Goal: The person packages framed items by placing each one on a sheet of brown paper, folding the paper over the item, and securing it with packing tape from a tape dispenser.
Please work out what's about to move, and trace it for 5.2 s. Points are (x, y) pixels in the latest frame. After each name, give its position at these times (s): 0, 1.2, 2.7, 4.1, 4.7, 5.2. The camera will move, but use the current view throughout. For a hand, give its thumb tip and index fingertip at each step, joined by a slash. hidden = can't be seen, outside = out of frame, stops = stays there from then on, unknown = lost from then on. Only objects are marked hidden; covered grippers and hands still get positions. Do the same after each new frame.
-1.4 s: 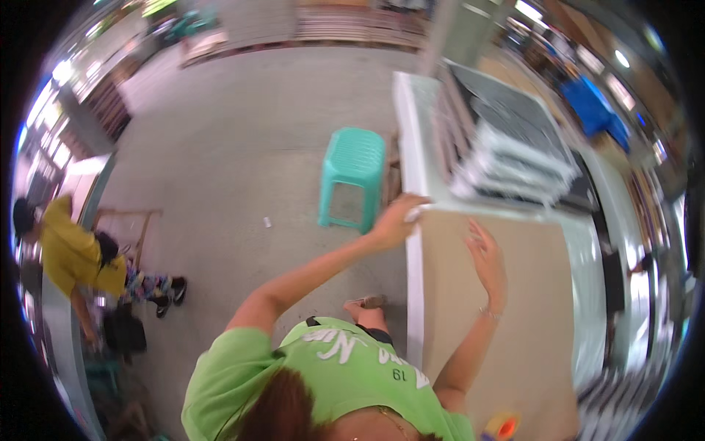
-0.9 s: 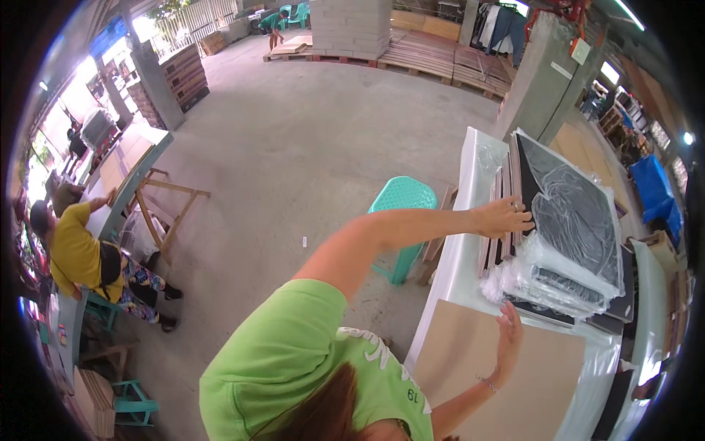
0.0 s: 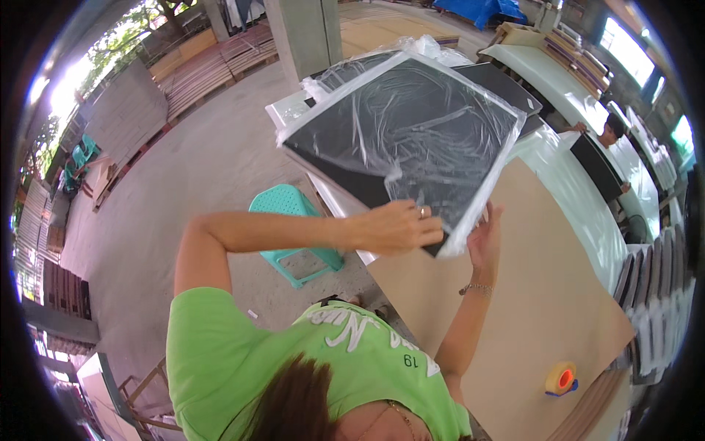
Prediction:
black framed panel in clear plastic wrap: (410, 143) (443, 205) (519, 232) (497, 253) (496, 255) (491, 261)
left hand: (418, 245)/(428, 231) (369, 178)/(364, 160) (436, 195)/(435, 189) (469, 203)/(462, 203) (477, 209)/(467, 208) (478, 209)/(467, 212)
right hand: (500, 205)/(483, 195) (508, 259)/(516, 256) (512, 338)/(528, 338) (525, 290)/(519, 301) (531, 293)/(526, 303) (532, 293)/(527, 303)

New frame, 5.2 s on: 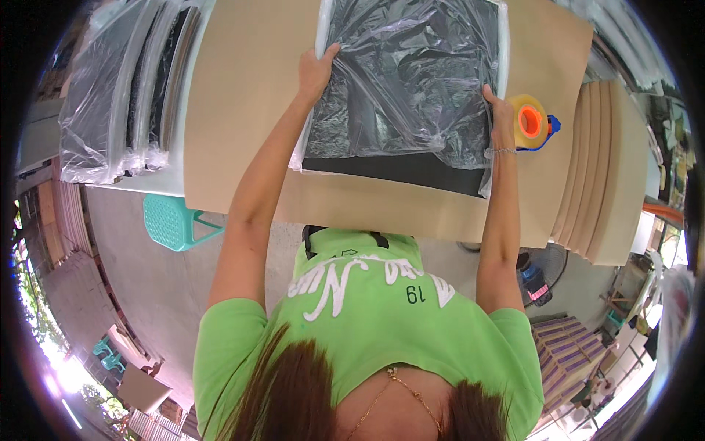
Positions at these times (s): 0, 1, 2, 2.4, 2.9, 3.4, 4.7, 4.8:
black framed panel in clear plastic wrap: (405, 88) (408, 85) (359, 48) stops
large sheet of brown paper: (386, 110) (386, 110) (411, 98) (434, 99) (437, 100) (431, 97) (368, 78) (370, 80)
blue and orange tape dispenser with tape roll: (530, 121) (530, 121) (527, 122) (619, 213) (606, 241) (540, 176) (549, 185) (549, 185)
left hand: (338, 45)/(330, 56) (326, 43)/(317, 46) (517, 242)/(525, 232) (527, 241)/(523, 238) (525, 226)/(515, 224) (501, 231)/(496, 220) (354, 90)/(350, 83) (343, 65)/(333, 47)
right hand: (483, 85)/(484, 93) (487, 89)/(492, 92) (532, 132)/(535, 127) (616, 220)/(622, 207) (601, 246)/(612, 234) (544, 180)/(560, 168) (481, 62)/(488, 53) (444, 66)/(453, 57)

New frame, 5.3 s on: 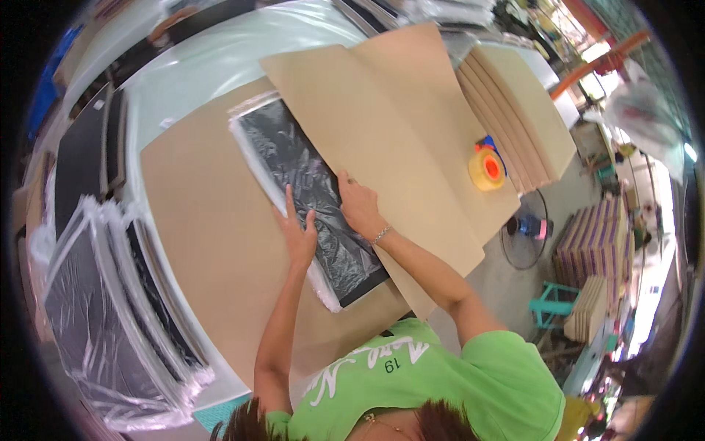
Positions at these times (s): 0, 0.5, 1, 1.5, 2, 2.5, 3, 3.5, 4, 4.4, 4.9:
large sheet of brown paper: (325, 204) (338, 187) (329, 202) (339, 202) (348, 178) (337, 179) (337, 190) (330, 209) (328, 205) (328, 209) (336, 202)
left hand: (311, 211)/(288, 187) (304, 216)/(301, 190) (307, 199)/(289, 182) (312, 181)/(268, 175) (304, 191)/(267, 184) (310, 189)/(274, 183) (287, 198)/(252, 195) (206, 316)/(193, 325) (201, 318)/(200, 321) (214, 303)/(190, 305) (220, 200)/(209, 207)
right hand: (345, 198)/(345, 180) (337, 202)/(336, 181) (324, 201)/(325, 186) (353, 201)/(350, 178) (440, 200)/(433, 186) (349, 74)/(351, 60) (347, 154)/(339, 131) (349, 148)/(340, 127) unknown

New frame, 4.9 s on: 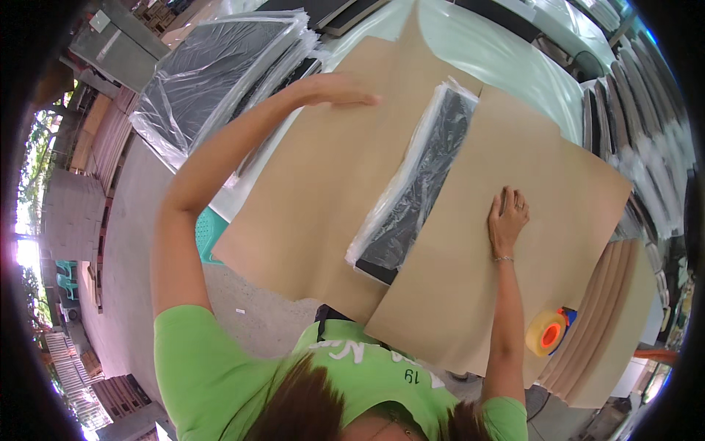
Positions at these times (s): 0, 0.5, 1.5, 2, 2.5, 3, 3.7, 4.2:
large sheet of brown paper: (441, 209) (456, 216) (452, 215) (443, 213) (453, 211) (445, 210) (456, 213) (458, 215)
blue and orange tape dispenser with tape roll: (549, 332) (549, 332) (549, 332) (549, 332) (549, 332) (549, 332) (556, 321) (528, 233)
left hand: (381, 107)/(368, 106) (500, 212)/(484, 215) (499, 206)/(478, 216) (502, 207)/(486, 214) (507, 214)/(500, 213) (490, 206)/(486, 188) (501, 209)/(500, 186) (504, 212)/(499, 195)
right hand: (498, 198)/(506, 188) (496, 214)/(499, 196) (499, 205)/(498, 188) (507, 200)/(508, 179) (504, 220)/(504, 202) (583, 237)/(590, 218) (557, 326)/(566, 321) (519, 235)/(542, 224)

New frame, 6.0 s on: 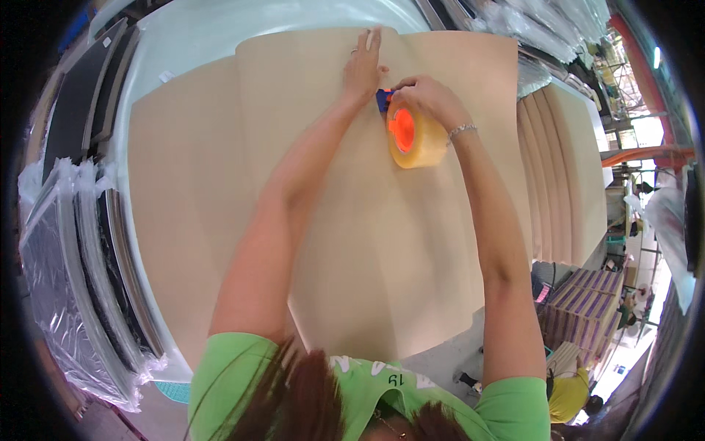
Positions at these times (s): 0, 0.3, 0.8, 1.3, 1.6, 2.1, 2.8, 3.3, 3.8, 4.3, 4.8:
large sheet of brown paper: (347, 176) (345, 181) (358, 195) (358, 195) (358, 195) (358, 195) (358, 195) (348, 222) (341, 217) (348, 212) (344, 217)
blue and orange tape dispenser with tape roll: (413, 130) (415, 127) (463, 332) (477, 343) (503, 365) (507, 228) (510, 234) stops
left hand: (387, 61)/(386, 48) (385, 85)/(395, 76) (396, 87)/(396, 70) (398, 88)/(397, 68) (424, 237)/(437, 205) (432, 336)/(441, 324) (483, 389)/(511, 372) (292, 359)/(312, 336) (287, 340)/(305, 317) (314, 332)/(283, 325) (331, 350)/(328, 334)
right hand: (400, 101)/(397, 93) (397, 99)/(401, 98) (450, 313)/(456, 301) (452, 332)/(450, 333) (515, 342)/(503, 340) (530, 230)/(522, 221) (481, 270)/(479, 253) (462, 285)/(445, 273) (456, 269)/(445, 264) (444, 279)/(461, 255) (449, 291)/(441, 284)

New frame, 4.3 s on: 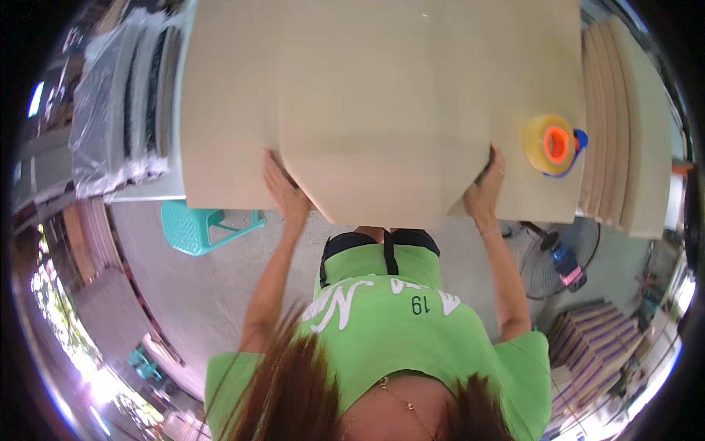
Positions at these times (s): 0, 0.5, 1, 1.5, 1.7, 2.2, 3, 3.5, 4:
large sheet of brown paper: (386, 77) (383, 84) (387, 90) (388, 91) (388, 94) (386, 84) (385, 48) (375, 56) (385, 69)
left hand: (305, 168)/(277, 150) (316, 198)/(323, 183) (298, 203)/(314, 188) (315, 205)/(335, 182) (315, 209)/(335, 185) (366, 234)/(371, 205) (293, 134)/(295, 150) (322, 174)/(329, 182) (294, 113)/(293, 105)
right hand: (466, 165)/(492, 144) (472, 192)/(465, 180) (463, 197)/(450, 183) (460, 201)/(448, 185) (465, 205)/(452, 189) (417, 220)/(411, 204) (477, 136)/(471, 161) (464, 171)/(451, 184) (492, 89)/(491, 84)

